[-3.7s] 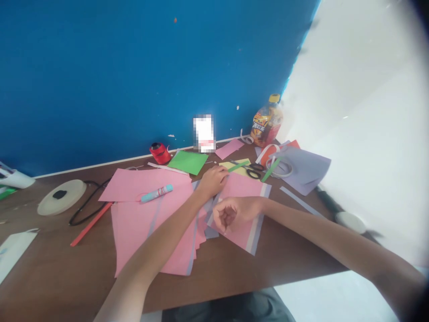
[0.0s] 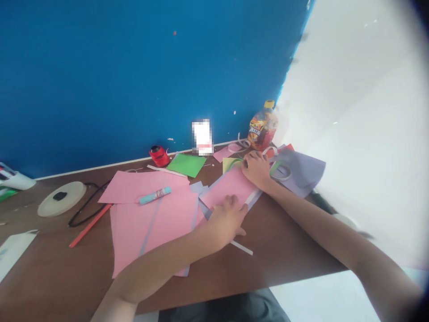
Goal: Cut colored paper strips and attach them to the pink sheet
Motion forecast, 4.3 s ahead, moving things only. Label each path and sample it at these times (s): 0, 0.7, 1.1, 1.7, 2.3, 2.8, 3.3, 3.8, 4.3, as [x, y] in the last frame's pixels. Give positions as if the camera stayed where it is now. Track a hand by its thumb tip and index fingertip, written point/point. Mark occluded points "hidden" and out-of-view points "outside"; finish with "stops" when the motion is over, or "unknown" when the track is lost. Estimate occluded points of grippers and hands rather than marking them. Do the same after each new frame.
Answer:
pink sheet with purple and white borders: [229, 191] [242, 205] [237, 203] stops
green paper strip: [236, 164] [228, 150] [215, 166] [218, 180] [216, 181] [220, 183] stops
left hand: [244, 233]/[242, 210] [242, 235]/[242, 224] [239, 224]/[232, 222] [218, 173]/[220, 168] [203, 182]/[205, 183] stops
right hand: [246, 161]/[245, 162] [237, 159]/[237, 162] [227, 170]/[229, 175] [227, 180]/[231, 182] [230, 179]/[233, 181] [235, 180]/[245, 182] [240, 182]/[250, 183] [238, 185]/[249, 186] [238, 185]/[248, 187]

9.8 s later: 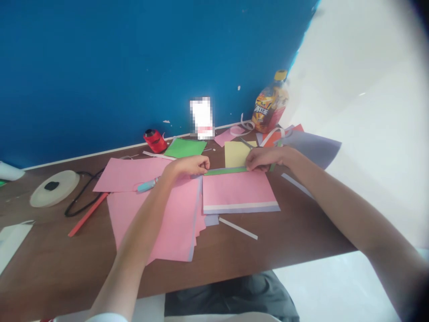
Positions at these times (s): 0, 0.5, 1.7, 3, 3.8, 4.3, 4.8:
pink sheet with purple and white borders: [239, 190] [239, 190] [239, 190] [233, 193] [234, 199] [234, 197] [235, 201]
green paper strip: [227, 170] [226, 171] [224, 170] [219, 178] [219, 180] [215, 179] [222, 173]
left hand: [205, 174]/[207, 171] [205, 174]/[206, 171] [204, 173]/[207, 172] [199, 182]/[198, 175] [197, 185]/[204, 183] [193, 181]/[196, 174] [218, 162]/[213, 156]
right hand: [248, 173]/[257, 171] [248, 172]/[256, 171] [243, 168]/[253, 167] [239, 177]/[246, 180] [242, 176]/[248, 182] [240, 167]/[245, 171] [230, 162]/[221, 165]

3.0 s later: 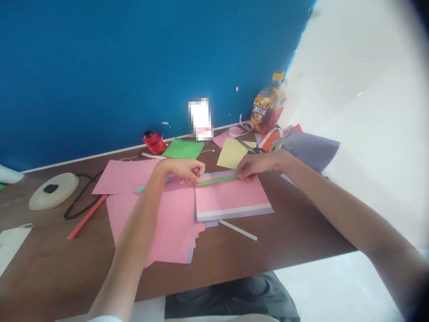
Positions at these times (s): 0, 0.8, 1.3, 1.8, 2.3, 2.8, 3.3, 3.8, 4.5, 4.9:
pink sheet with purple and white borders: [232, 194] [233, 200] [233, 199] [234, 202] [233, 202] [236, 199] [223, 196] [224, 193] [228, 188] [233, 188]
green paper strip: [218, 180] [218, 181] [213, 180] [220, 174] [227, 173] [231, 168] [264, 151] [234, 150] [239, 141] [239, 141]
left hand: [198, 183]/[197, 177] [195, 186]/[203, 184] [192, 183]/[195, 176] [216, 163]/[211, 158] [220, 155]/[216, 152] [214, 181]/[199, 179] [203, 180]/[197, 177] [209, 165]/[209, 162] [211, 159]/[218, 153] [218, 162]/[224, 162]
right hand: [238, 178]/[245, 181] [241, 177]/[247, 183] [239, 168]/[244, 172] [229, 164]/[219, 166] [226, 170]/[222, 171] [233, 162]/[234, 163] [245, 138]/[245, 142] [236, 147]/[239, 133] [228, 167]/[229, 168] [233, 166]/[232, 167]

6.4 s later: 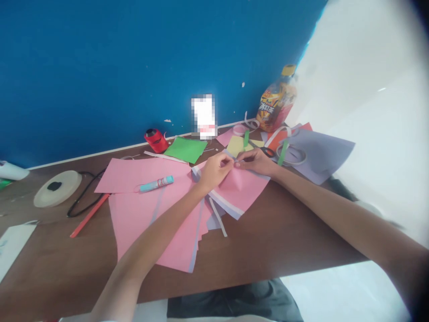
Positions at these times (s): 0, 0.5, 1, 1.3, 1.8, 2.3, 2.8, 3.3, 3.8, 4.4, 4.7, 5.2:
pink sheet with purple and white borders: [237, 183] [236, 186] [230, 190] [239, 189] [241, 192] stops
green paper strip: [283, 154] [283, 154] [283, 154] [283, 154] [282, 165] [256, 164] [215, 162] [219, 167] [223, 171] stops
left hand: [234, 162]/[235, 165] [233, 162]/[229, 147] [223, 167]/[218, 165] [224, 163]/[226, 165] [225, 160]/[225, 166] [220, 144]/[224, 151] [220, 155]/[218, 159] [216, 163]/[212, 166] [211, 170]/[209, 173] [209, 176]/[205, 178] stops
right hand: [237, 168]/[236, 166] [238, 168]/[238, 167] [235, 159]/[233, 156] [272, 144]/[274, 141] [280, 149]/[277, 142] unknown

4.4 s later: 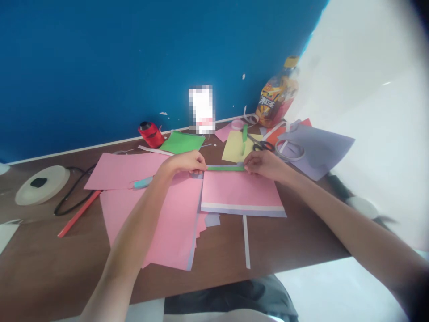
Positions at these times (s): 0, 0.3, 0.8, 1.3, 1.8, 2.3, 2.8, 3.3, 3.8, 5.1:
left hand: [207, 172]/[203, 174] [207, 173]/[204, 175] [207, 173]/[203, 175] [206, 173]/[202, 174] [206, 173]/[202, 175] [206, 173]/[203, 174] [206, 172]/[197, 171] [203, 170]/[199, 169] [211, 152]/[210, 151] [244, 168]/[224, 171]

